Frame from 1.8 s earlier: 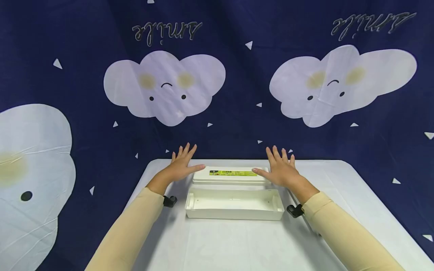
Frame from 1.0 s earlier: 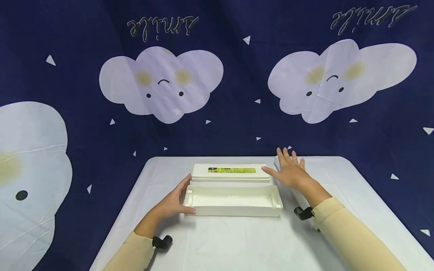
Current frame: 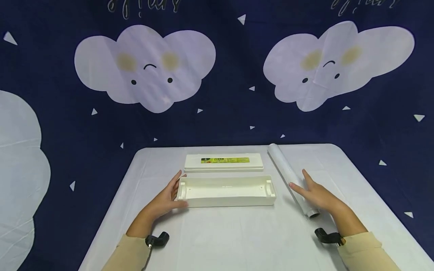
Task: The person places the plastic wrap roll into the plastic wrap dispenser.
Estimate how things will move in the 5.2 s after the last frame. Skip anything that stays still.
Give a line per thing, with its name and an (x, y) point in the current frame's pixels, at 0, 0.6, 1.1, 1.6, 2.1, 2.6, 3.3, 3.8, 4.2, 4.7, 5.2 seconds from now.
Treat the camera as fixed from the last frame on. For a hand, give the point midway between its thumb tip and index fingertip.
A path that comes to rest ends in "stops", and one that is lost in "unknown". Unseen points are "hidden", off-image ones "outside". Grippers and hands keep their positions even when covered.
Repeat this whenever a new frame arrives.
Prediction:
plastic wrap roll: (290, 178) (290, 178) (289, 177) (292, 175) (296, 168) (286, 157) (264, 159) (252, 165) (247, 169) (242, 172) (237, 175)
right hand: (299, 177) (296, 185) (297, 187) (301, 184) (306, 176) (298, 165) (278, 165) (269, 170) (264, 172) (258, 175) (254, 178)

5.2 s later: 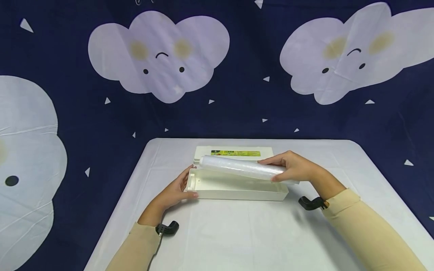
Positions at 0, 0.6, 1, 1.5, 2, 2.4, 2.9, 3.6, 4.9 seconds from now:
plastic wrap roll: (248, 169) (243, 173) (243, 176) (241, 179) (239, 180) stops
right hand: (266, 173) (262, 176) (260, 178) (258, 180) (257, 181) stops

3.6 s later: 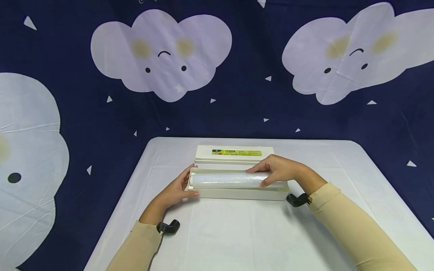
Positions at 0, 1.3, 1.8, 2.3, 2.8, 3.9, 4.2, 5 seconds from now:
right hand: (255, 181) (255, 182) (255, 182) (255, 183) (256, 183) (260, 180) (266, 177) (279, 174)

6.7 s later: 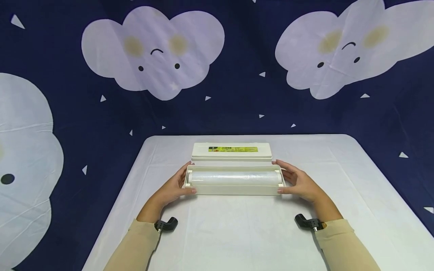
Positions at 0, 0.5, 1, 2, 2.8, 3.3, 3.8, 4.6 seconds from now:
left hand: (194, 176) (193, 176) (182, 156) (199, 145) (202, 151) (201, 150) stops

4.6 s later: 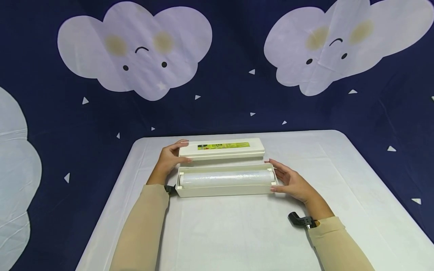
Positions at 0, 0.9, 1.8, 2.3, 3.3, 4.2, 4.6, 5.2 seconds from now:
white dispenser lid with green label: (222, 147) (222, 147) (221, 147) (221, 149) (225, 154) (228, 158) (227, 160) (227, 166)
left hand: (189, 152) (188, 152) (185, 153) (185, 155) (186, 159) (187, 163) (186, 165) (186, 172)
right hand: (271, 175) (271, 175) (271, 175) (270, 175) (271, 173) (274, 160) (272, 161) (273, 165)

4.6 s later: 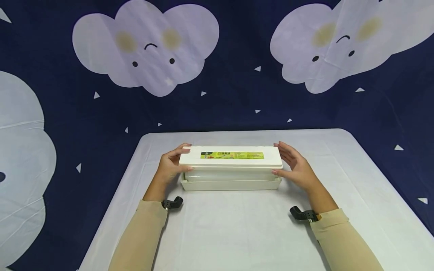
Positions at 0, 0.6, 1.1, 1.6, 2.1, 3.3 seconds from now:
white dispenser lid with green label: (231, 156) (231, 161) (231, 165) (231, 166) stops
left hand: (191, 160) (191, 167) (191, 168) (190, 168) (191, 170) (193, 171)
right hand: (277, 157) (277, 161) (278, 165) (276, 167) (276, 168) (276, 170)

